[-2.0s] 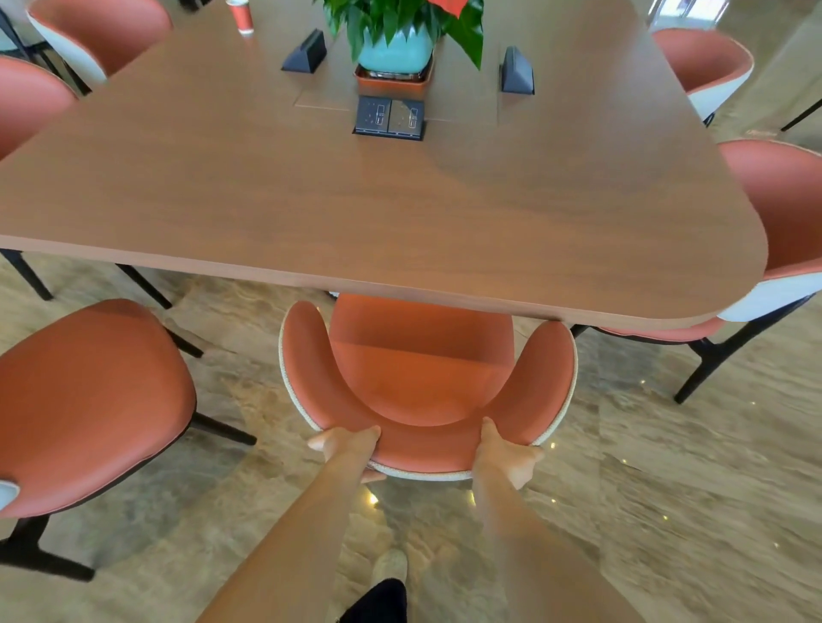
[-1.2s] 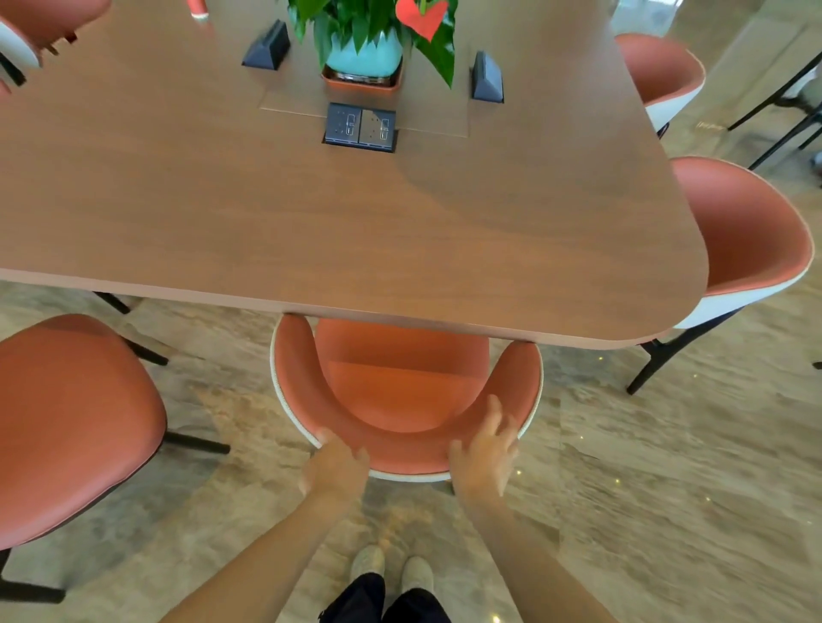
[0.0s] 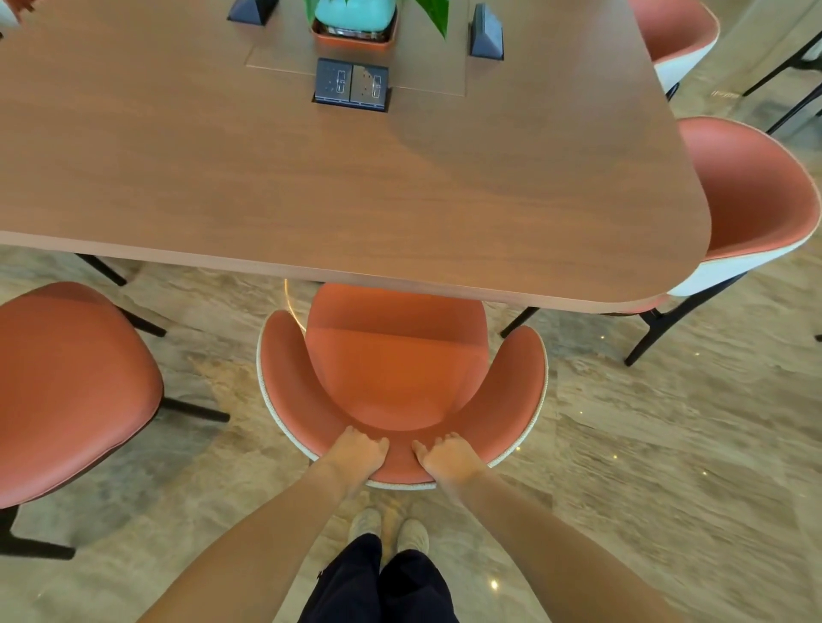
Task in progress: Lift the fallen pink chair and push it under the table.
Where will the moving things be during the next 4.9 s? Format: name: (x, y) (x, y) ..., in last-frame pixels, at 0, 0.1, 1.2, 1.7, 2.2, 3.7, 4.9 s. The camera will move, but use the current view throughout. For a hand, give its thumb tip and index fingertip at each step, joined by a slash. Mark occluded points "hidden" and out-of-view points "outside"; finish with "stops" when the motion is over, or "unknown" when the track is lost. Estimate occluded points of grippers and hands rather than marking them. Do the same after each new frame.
left hand: (354, 464)/(375, 434) (355, 467)/(375, 437) (298, 369)/(337, 364) (134, 409)/(192, 389) outside outside outside
right hand: (447, 467)/(418, 430) (447, 471)/(417, 433) (503, 386)/(474, 373) (412, 337)/(375, 333) outside outside outside

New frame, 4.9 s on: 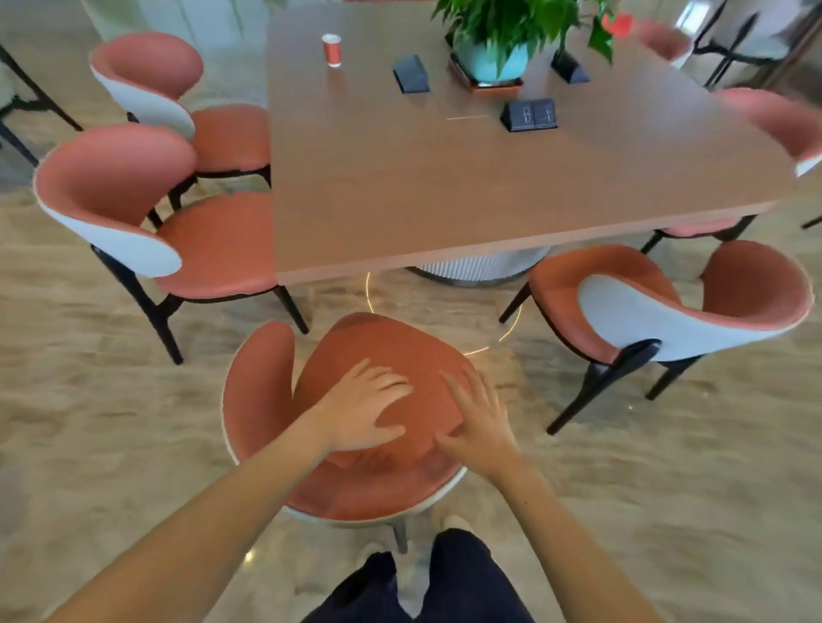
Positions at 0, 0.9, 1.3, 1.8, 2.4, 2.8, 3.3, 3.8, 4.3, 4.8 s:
pink chair with white back: (360, 417) (364, 424) (368, 419) (385, 393) (423, 378) (429, 366) (441, 350) (449, 347) (448, 340) (435, 334)
left hand: (405, 428)/(412, 386) (308, 512)/(333, 462) (304, 497)/(326, 466) (353, 460)/(364, 439) (442, 436)/(441, 412) (457, 420)/(453, 398) (502, 419)/(487, 392) (491, 401)/(486, 362) (397, 386)/(416, 359) (366, 379)/(387, 351)
right hand: (433, 432)/(440, 368) (374, 566)/(365, 498) (385, 554)/(376, 503) (417, 472)/(394, 428) (494, 424)/(460, 394) (504, 404)/(471, 381) (541, 372)/(502, 359) (541, 377)/(505, 359) (462, 413)/(446, 374) (399, 401)/(405, 363)

